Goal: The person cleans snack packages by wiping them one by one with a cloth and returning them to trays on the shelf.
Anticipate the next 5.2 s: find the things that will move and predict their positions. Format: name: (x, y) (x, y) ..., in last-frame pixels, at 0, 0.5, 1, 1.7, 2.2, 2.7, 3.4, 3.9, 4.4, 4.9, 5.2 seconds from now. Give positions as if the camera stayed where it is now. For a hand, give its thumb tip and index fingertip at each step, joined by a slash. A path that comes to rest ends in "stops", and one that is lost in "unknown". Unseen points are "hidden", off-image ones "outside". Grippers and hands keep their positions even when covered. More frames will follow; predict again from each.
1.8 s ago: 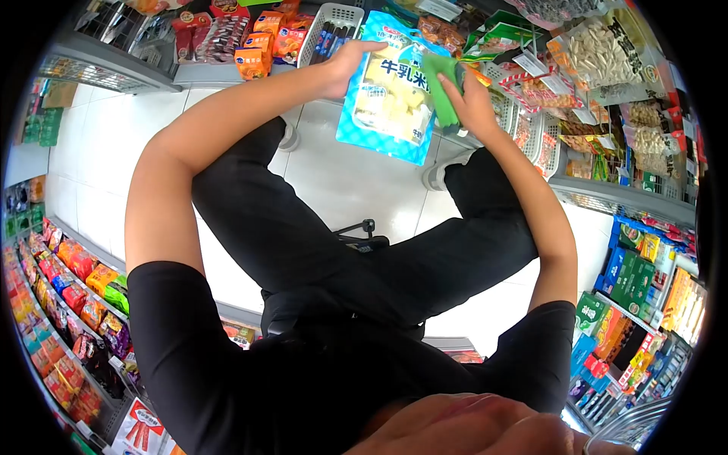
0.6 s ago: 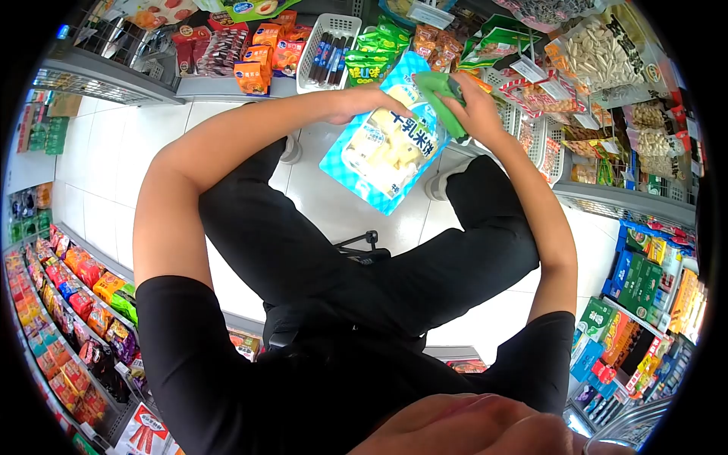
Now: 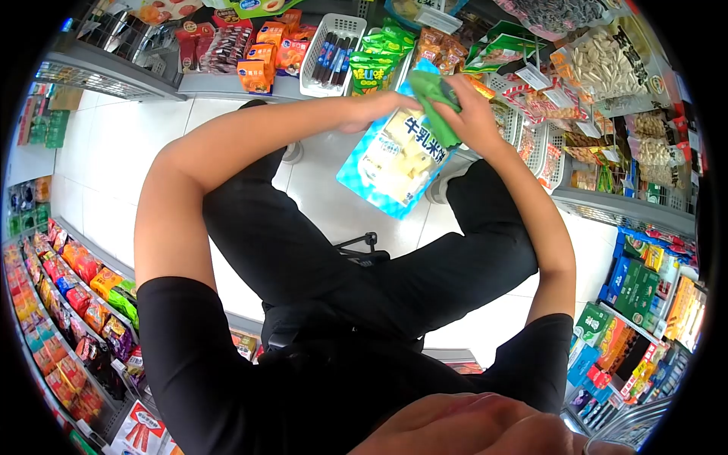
blue milk rice cracker bag: (404, 146) (403, 91) (390, 112) (386, 77) (389, 74) (416, 74) (424, 67) (428, 34) (423, 32) (420, 28) (419, 26)
green cleaning cloth: (437, 102) (388, 149) (451, 100) (427, 120) (454, 112) (458, 106) (459, 101) (453, 110) (450, 130) (447, 134) (446, 137)
left hand: (422, 110)/(424, 119) (385, 54)/(402, 70) (386, 60)/(400, 77) (359, 34)/(376, 46) (362, 27)/(378, 38) (398, 40)/(405, 49) (404, 32)/(407, 39) (409, 3)/(407, 6) outside outside (387, 6)/(381, 7)
right hand: (434, 101)/(441, 78) (398, 156)/(388, 132) (448, 88)/(463, 85) (423, 122)/(431, 97) (452, 95)/(446, 96) (460, 90)/(457, 83) (464, 82)/(457, 77) (457, 94)/(453, 86) (448, 114)/(447, 107) (443, 119)/(445, 112) (442, 125)/(445, 115)

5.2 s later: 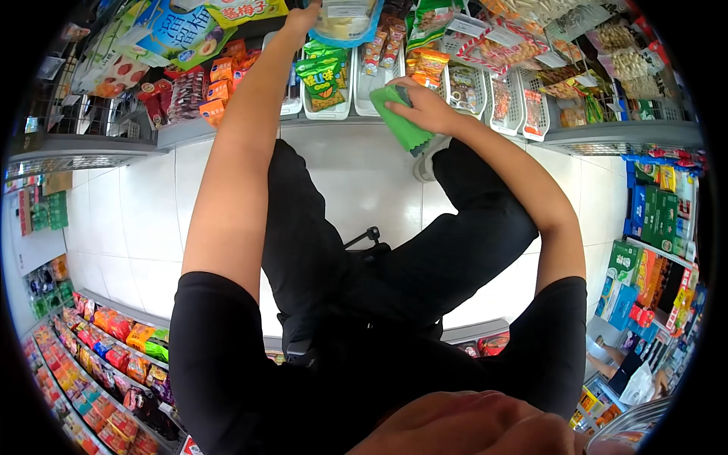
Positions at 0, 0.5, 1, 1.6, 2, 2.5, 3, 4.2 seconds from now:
green cleaning cloth: (400, 116) (395, 119) (393, 118) (394, 122) (396, 121) (399, 122) (409, 115) (368, 67)
yellow plum snack bag: (247, 11) (247, 11) (245, 12) (242, 10) (242, 23) (216, 74) (262, 110) (337, 107)
left hand: (312, 9)/(309, 12) (269, 28)/(265, 36) (230, 18)/(232, 16) (234, 17)/(226, 13) (236, 24)/(233, 13) (198, 66)/(199, 48) (242, 114)/(249, 103) (340, 119)/(351, 96)
right hand: (389, 106)/(394, 95) (383, 109)/(384, 96) (380, 108)/(383, 95) (380, 113)/(381, 99) (382, 113)/(385, 95) (385, 113)/(387, 98) (394, 105)/(405, 97) (370, 76)/(368, 48)

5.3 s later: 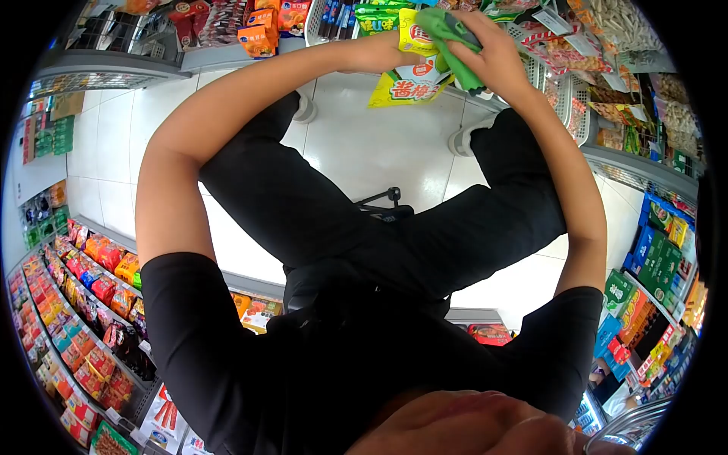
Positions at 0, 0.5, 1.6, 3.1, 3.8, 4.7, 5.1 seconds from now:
green cleaning cloth: (452, 43) (462, 42) (487, 36) (470, 52) (477, 55) (434, 60) (433, 57)
yellow plum snack bag: (416, 64) (411, 54) (413, 50) (402, 25) (393, 8) (390, 2) (405, 9)
left hand: (427, 63)/(428, 53) (413, 44)/(414, 35) (404, 26)/(416, 36) (400, 7)/(408, 10) outside outside outside/(418, 7)
right hand: (452, 43)/(450, 13) (462, 35)/(468, 14) (487, 32)/(493, 11) (474, 52)/(468, 24) (476, 52)/(473, 24) (435, 63)/(425, 32) (435, 61)/(428, 31)

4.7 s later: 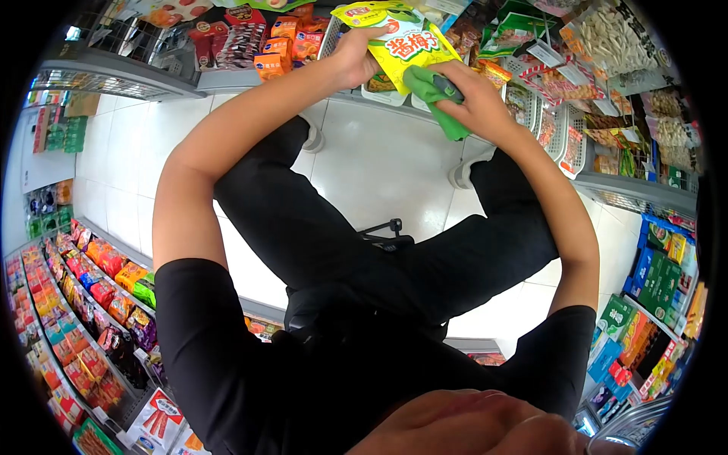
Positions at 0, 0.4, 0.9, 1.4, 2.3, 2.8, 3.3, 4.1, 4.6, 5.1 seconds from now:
green cleaning cloth: (436, 98) (435, 95) (434, 99) (457, 78) (475, 98) (462, 111) (450, 119) (448, 114) (441, 103) (429, 150)
yellow plum snack bag: (398, 41) (412, 49) (425, 99) (427, 101) (412, 96) (411, 109) (408, 110) (402, 112) (408, 86) (386, 103)
left hand: (387, 27)/(394, 28) (414, 39)/(423, 47) (418, 40)/(437, 77) (434, 56)/(443, 78) (418, 99)/(421, 88) (416, 106)/(423, 92) (403, 103)/(411, 96) (406, 119)/(416, 92) (349, 76)/(369, 68) (375, 43)/(379, 60)
right hand: (437, 101)/(429, 72) (437, 99)/(431, 70) (438, 99)/(434, 71) (457, 77)/(460, 52) (470, 80)/(454, 51) (455, 99)/(437, 79) (443, 110)/(437, 87) (439, 109)/(443, 92) (445, 107)/(443, 87) (443, 144)/(428, 125)

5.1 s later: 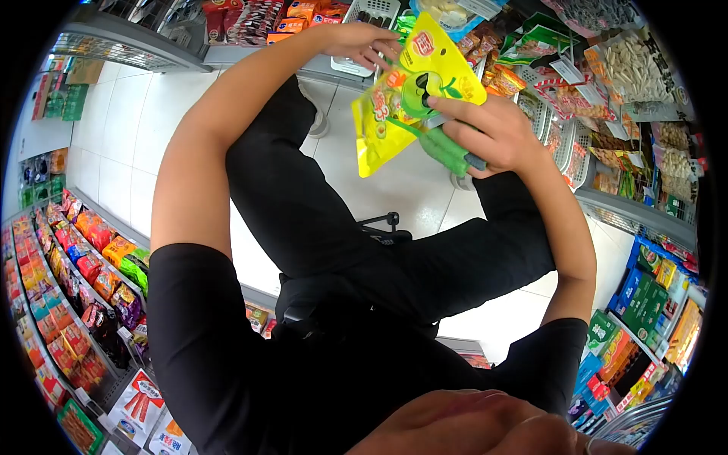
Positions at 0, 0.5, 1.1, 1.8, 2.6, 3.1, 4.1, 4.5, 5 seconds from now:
green cleaning cloth: (449, 149) (487, 102) (488, 77) (479, 88) (473, 84) (468, 92) (456, 87) (458, 94) (443, 108)
yellow plum snack bag: (412, 96) (426, 65) (428, 81) (437, 82) (432, 112) (431, 118) (444, 106) (445, 104) (447, 82)
left hand: (400, 34)/(399, 52) (410, 43)/(418, 54) (422, 86)/(428, 78) (430, 89)/(435, 81) (434, 119)/(440, 109) (437, 124)/(443, 115) (451, 43)/(458, 86) (447, 41)/(459, 83) (452, 70)/(453, 75)
right hand: (463, 145)/(453, 124) (487, 104)/(487, 85) (489, 81)/(495, 57) (485, 89)/(487, 63) (476, 84)/(476, 59) (471, 93)/(467, 64) (458, 94)/(455, 66) (460, 99)/(454, 70) (451, 115)/(440, 88)

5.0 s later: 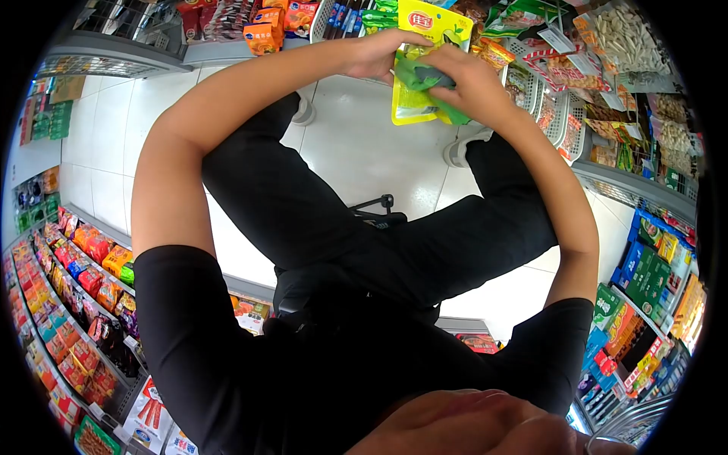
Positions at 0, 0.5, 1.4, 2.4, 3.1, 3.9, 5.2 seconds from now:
green cleaning cloth: (427, 83) (429, 97) (447, 74) (452, 88) (467, 66) (449, 84) (481, 85)
yellow plum snack bag: (429, 57) (422, 41) (422, 61) (412, 33) (407, 78) (398, 98) (382, 20)
left hand: (433, 43)/(435, 49) (413, 19)/(419, 28) (421, 30)/(426, 43) outside/(415, 15) (414, 55)/(421, 63) (419, 94)/(415, 83) (366, 12)/(375, 12)
right hand: (436, 90)/(421, 63) (441, 103)/(418, 80) (454, 80)/(440, 52) (459, 90)/(445, 63) (462, 62)/(468, 37) (442, 73)/(443, 59) (482, 85)/(481, 59)

